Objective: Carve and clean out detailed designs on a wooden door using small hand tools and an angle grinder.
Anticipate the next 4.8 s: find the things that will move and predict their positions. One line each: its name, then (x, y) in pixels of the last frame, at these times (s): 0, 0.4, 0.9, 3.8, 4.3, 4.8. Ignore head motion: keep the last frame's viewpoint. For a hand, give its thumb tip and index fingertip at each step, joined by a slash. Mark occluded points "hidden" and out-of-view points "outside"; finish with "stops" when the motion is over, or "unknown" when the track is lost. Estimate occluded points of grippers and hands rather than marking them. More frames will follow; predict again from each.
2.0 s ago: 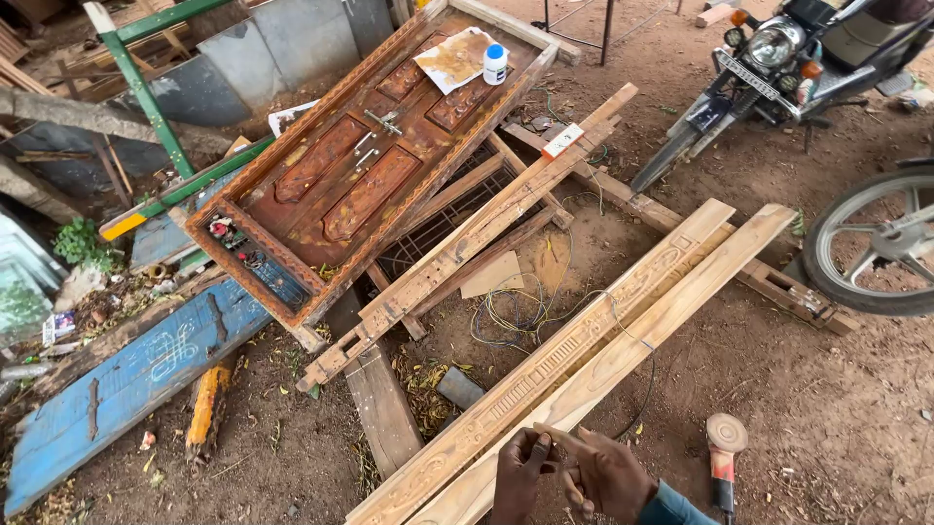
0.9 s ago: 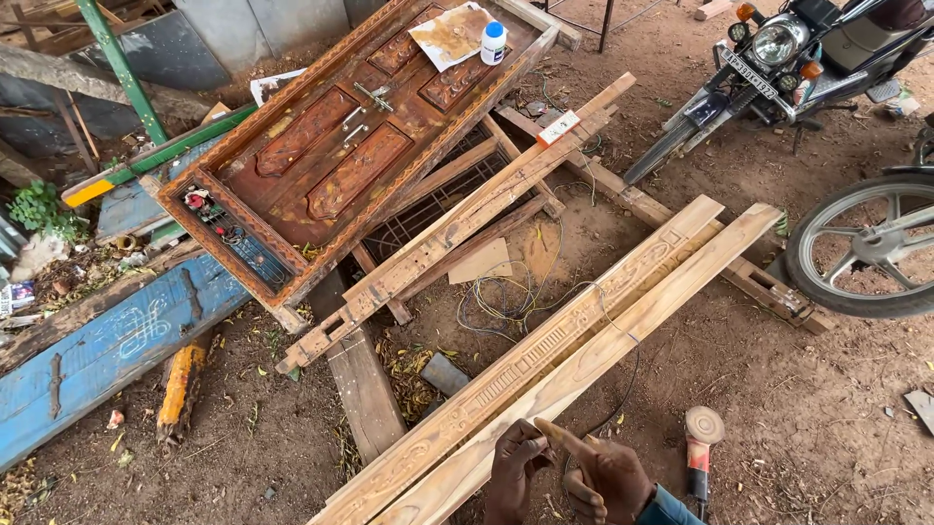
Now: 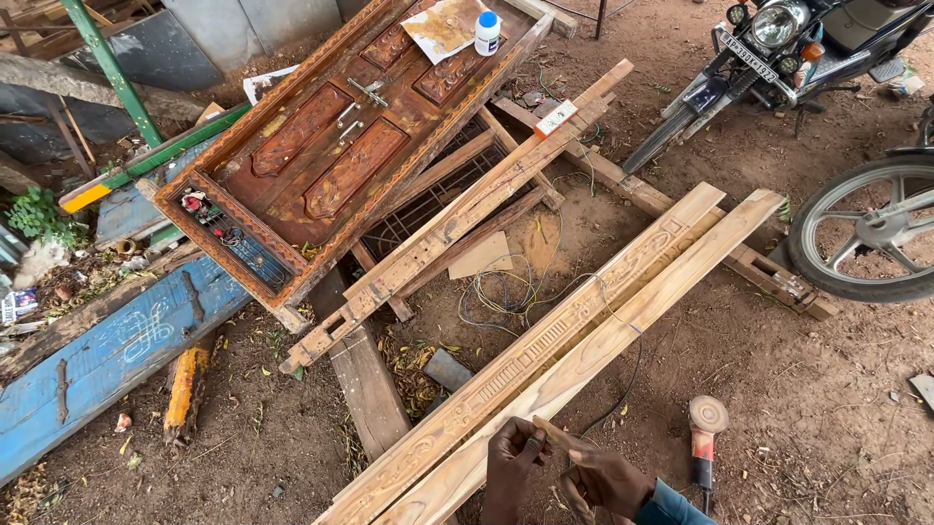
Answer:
left hand: (541, 431)/(540, 437) (541, 434)/(538, 435) (542, 433)/(543, 433) outside outside outside
right hand: (572, 448)/(543, 429) (579, 445)/(540, 433) (594, 431)/(547, 433) outside outside outside

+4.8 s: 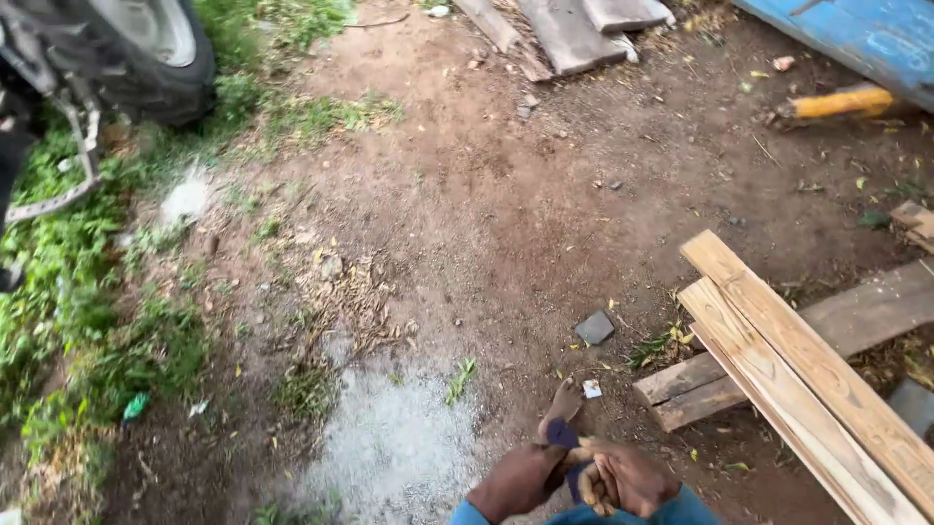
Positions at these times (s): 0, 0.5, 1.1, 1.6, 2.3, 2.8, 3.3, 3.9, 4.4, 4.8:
left hand: (561, 470)/(559, 459) (576, 348)/(579, 333) (564, 193)/(575, 192) (673, 9)/(667, 9) outside outside/(931, 2) outside outside unknown
right hand: (591, 436)/(567, 467) (586, 324)/(584, 370) (603, 172)/(582, 195) (659, 51)/(650, 63) outside (930, 7)/(912, 14) outside outside outside outside

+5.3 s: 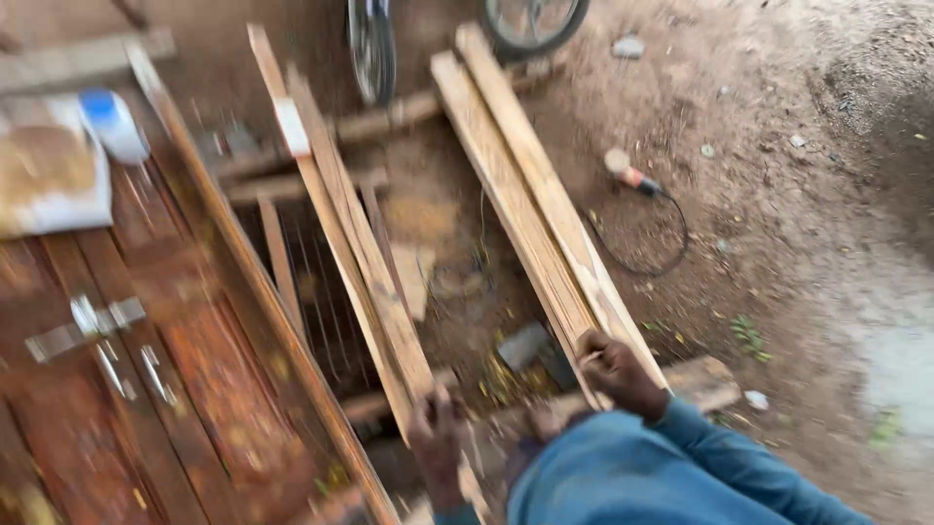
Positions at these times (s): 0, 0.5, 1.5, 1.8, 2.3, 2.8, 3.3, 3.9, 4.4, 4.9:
left hand: (442, 392)/(449, 390) (366, 503)/(370, 495) (606, 479)/(584, 467) (548, 452)/(540, 445) (499, 403)/(493, 402) (485, 365)/(484, 366) (476, 357)/(476, 353) (478, 360)/(478, 365) (477, 362)/(470, 370) (464, 359)/(469, 378)
right hand: (587, 366)/(586, 364) (705, 414)/(702, 405) (596, 405)/(605, 420) (566, 364)/(548, 419) (551, 342)/(499, 390) (526, 406)/(467, 349) (515, 395)/(464, 337) (519, 402)/(470, 340) (519, 401)/(470, 341) (515, 387)/(468, 327)

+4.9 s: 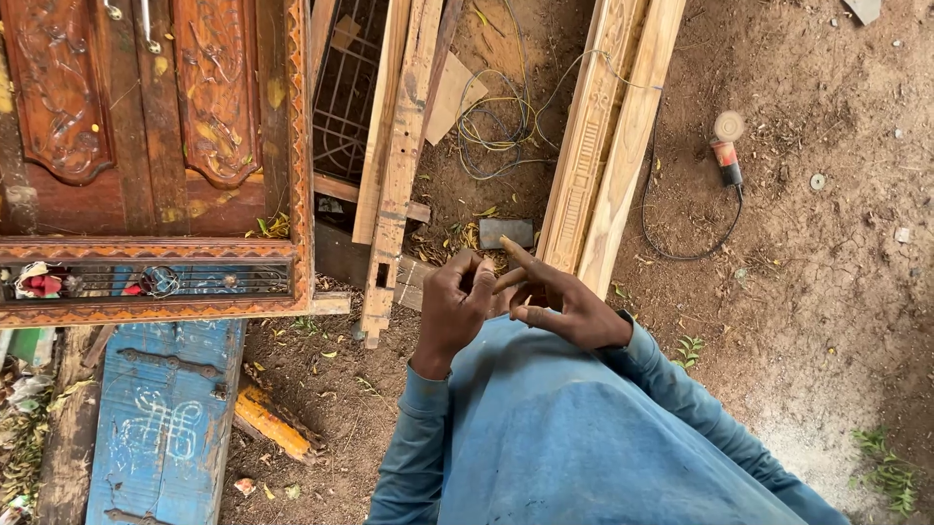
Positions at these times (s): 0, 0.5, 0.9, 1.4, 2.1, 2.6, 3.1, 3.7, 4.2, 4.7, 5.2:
left hand: (488, 264)/(482, 282) (519, 271)/(506, 281) (519, 273)/(508, 281) (495, 263)/(488, 249) (502, 277)/(496, 262) (498, 277)/(502, 262) (513, 290)/(519, 278) (556, 278)/(558, 273) (592, 279)/(589, 278) (589, 278)/(588, 263) (593, 292)/(588, 278)
right hand: (518, 316)/(508, 240) (513, 307)/(503, 256) (517, 306)/(503, 255) (521, 298)/(508, 249) (540, 300)/(503, 268) (543, 303)/(512, 271) (552, 302)/(520, 294) (604, 342)/(549, 281) (672, 298)/(601, 275) (597, 289)/(591, 295) (602, 286)/(590, 287)

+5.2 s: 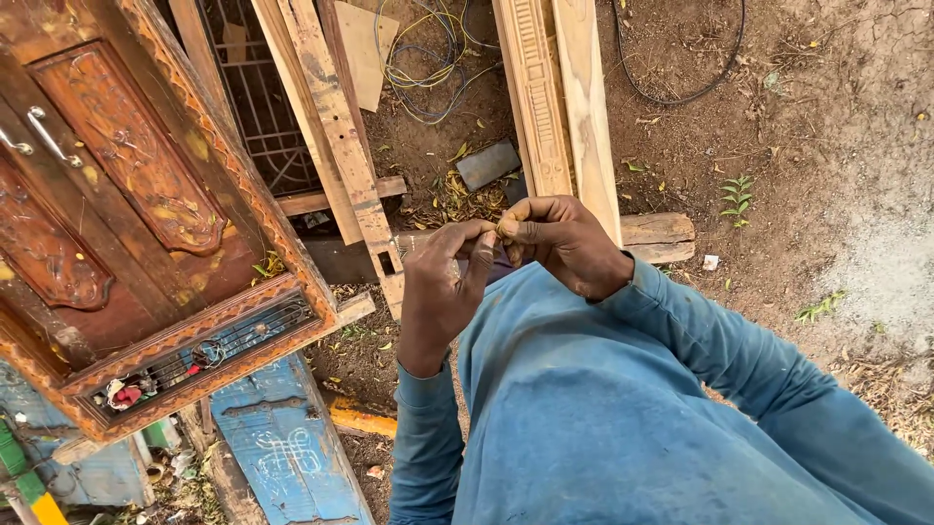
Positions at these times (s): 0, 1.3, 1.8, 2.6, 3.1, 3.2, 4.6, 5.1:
left hand: (492, 239)/(486, 226) (485, 227)/(468, 208) (468, 212)/(456, 201) (455, 240)/(438, 238) (494, 236)/(481, 225) (496, 239)/(489, 227) (454, 230)/(458, 220) (441, 229)/(435, 236)
right hand: (514, 224)/(504, 229) (521, 227)/(490, 217) (525, 247)/(479, 212) (495, 231)/(503, 238) (490, 229)/(499, 239) (495, 227)/(505, 234) (468, 185)/(467, 189) (467, 200)/(450, 196)

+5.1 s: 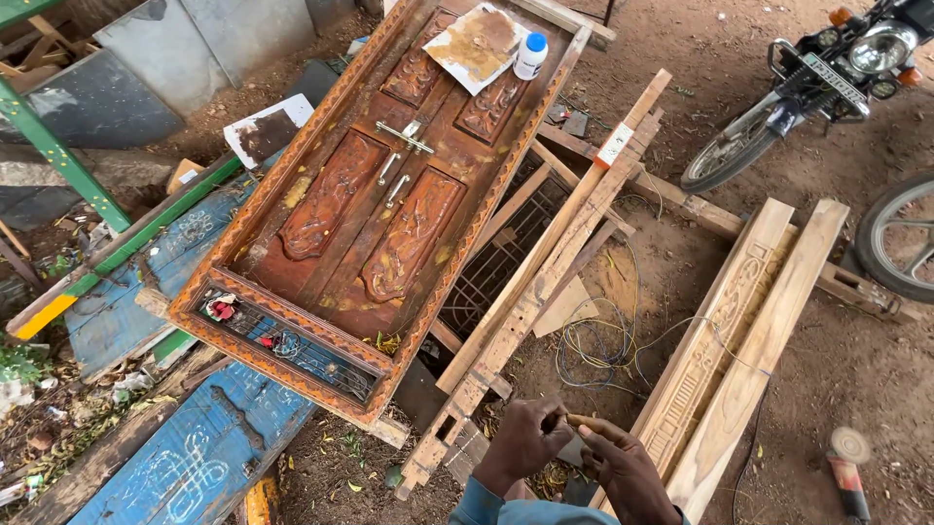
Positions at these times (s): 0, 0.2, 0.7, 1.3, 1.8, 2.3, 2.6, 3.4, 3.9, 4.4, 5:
left hand: (567, 427)/(557, 428) (564, 426)/(550, 429) (534, 417)/(527, 426) (535, 428)/(523, 434) (588, 435)/(581, 424) (585, 431)/(593, 426) (595, 430)/(600, 428) (604, 440)/(588, 436) (589, 434)/(577, 430) (566, 429)/(549, 432) (578, 425)/(575, 430)
right hand: (587, 433)/(575, 421) (582, 433)/(567, 421) (577, 439)/(563, 425) (593, 429)/(585, 438) (595, 433)/(585, 436) (611, 438)/(602, 432) (613, 440)/(602, 432) (618, 443)/(611, 436) (623, 446)/(624, 443) (613, 443)/(607, 447) (592, 450)/(587, 448)

